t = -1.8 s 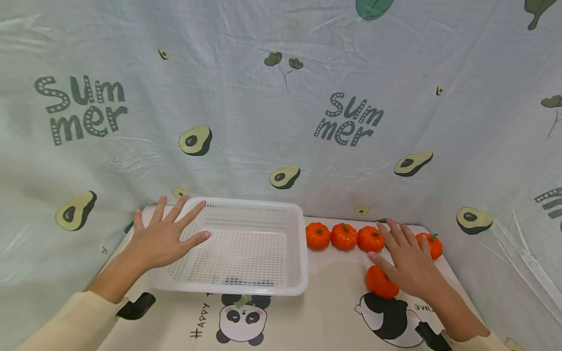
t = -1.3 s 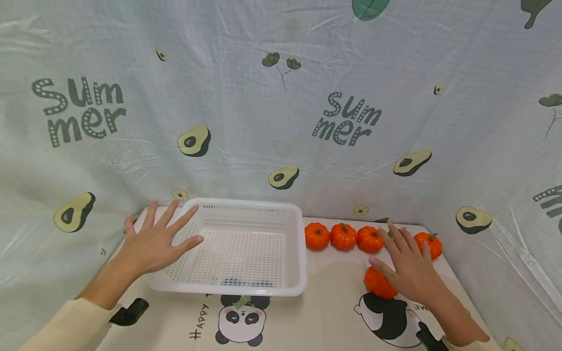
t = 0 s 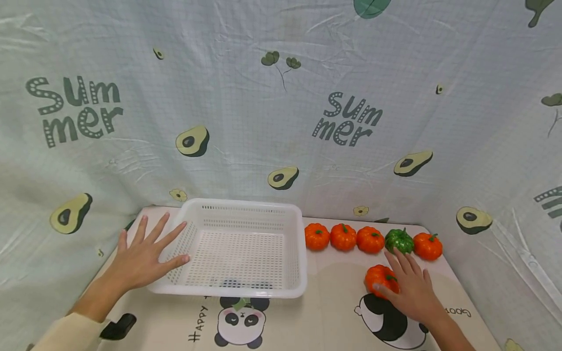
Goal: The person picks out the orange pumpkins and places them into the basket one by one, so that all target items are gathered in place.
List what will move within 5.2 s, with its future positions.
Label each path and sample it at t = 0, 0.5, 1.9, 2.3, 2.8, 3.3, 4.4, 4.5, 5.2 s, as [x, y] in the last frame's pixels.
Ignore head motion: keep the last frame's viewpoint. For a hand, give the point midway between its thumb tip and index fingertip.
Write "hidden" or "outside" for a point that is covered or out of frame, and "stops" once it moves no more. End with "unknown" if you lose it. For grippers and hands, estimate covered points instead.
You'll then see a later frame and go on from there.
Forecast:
small orange pumpkin: [381, 281] [381, 281] [378, 278] [372, 275] [363, 271] [355, 267] [334, 254] [331, 254] [315, 248]
left hand: [183, 240] [180, 243] [167, 238] stops
right hand: [374, 268] [377, 276] [374, 277] [368, 275] [360, 272] [352, 268] [330, 255] [329, 253] [313, 248]

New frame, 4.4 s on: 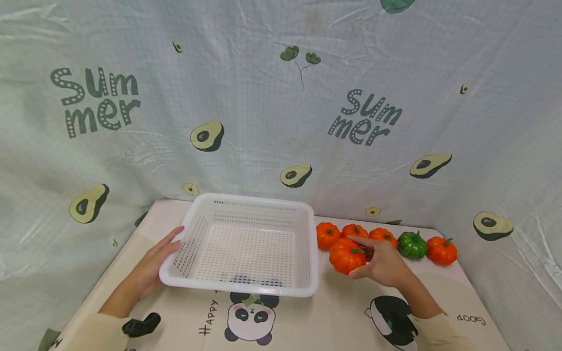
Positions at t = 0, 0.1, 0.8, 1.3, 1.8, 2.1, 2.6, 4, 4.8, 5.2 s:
small orange pumpkin: [347, 255] [344, 255] [328, 248] [318, 245] [309, 241] [302, 241] [293, 239] [266, 235] [255, 232] [250, 229]
right hand: [342, 256] [340, 254] [325, 248] [314, 245] [304, 241] [298, 240] [288, 238] [261, 233] [250, 231] [245, 230]

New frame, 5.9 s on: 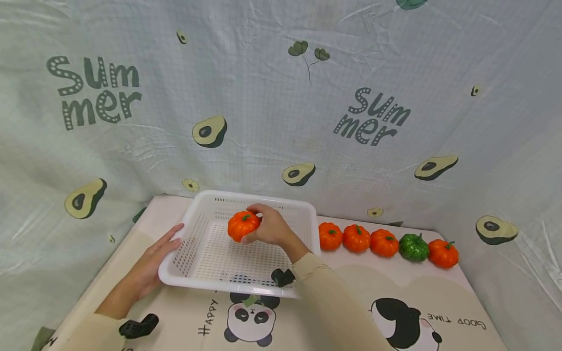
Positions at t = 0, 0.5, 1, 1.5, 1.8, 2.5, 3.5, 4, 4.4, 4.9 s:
small orange pumpkin: [244, 226] [240, 227] [236, 226] [234, 227] [232, 227] [228, 228] [225, 230] stops
right hand: [240, 225] [237, 225] [234, 226] [231, 226] [230, 226] [227, 227] [224, 228] [225, 230] [226, 229] [240, 217]

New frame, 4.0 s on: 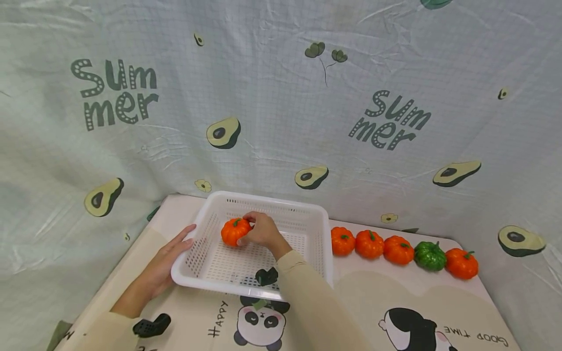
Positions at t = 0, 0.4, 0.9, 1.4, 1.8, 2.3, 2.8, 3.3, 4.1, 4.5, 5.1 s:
right hand: [236, 231] [237, 230] [252, 218] [275, 213] [301, 212] [331, 219] [343, 230] [340, 236] [336, 237] [336, 237] [341, 232]

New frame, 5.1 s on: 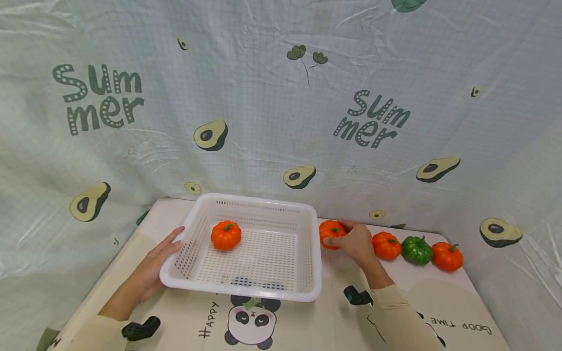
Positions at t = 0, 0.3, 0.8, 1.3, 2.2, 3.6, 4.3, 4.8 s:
small orange pumpkin: [332, 234] [333, 232] [334, 226] [330, 222] [313, 218] [287, 218] [273, 219] [266, 221]
right hand: [329, 230] [331, 227] [332, 222] [327, 217] [311, 214] [286, 214] [273, 215] [265, 216]

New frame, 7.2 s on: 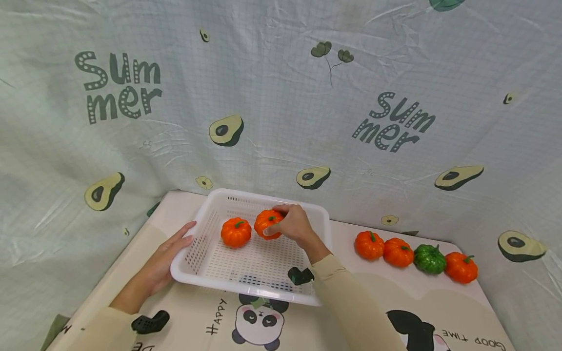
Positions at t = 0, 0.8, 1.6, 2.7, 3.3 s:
small orange pumpkin: [270, 224] [269, 227] [268, 229] [265, 234] [267, 235]
right hand: [264, 220] [263, 222] [262, 226] [266, 229] [278, 217]

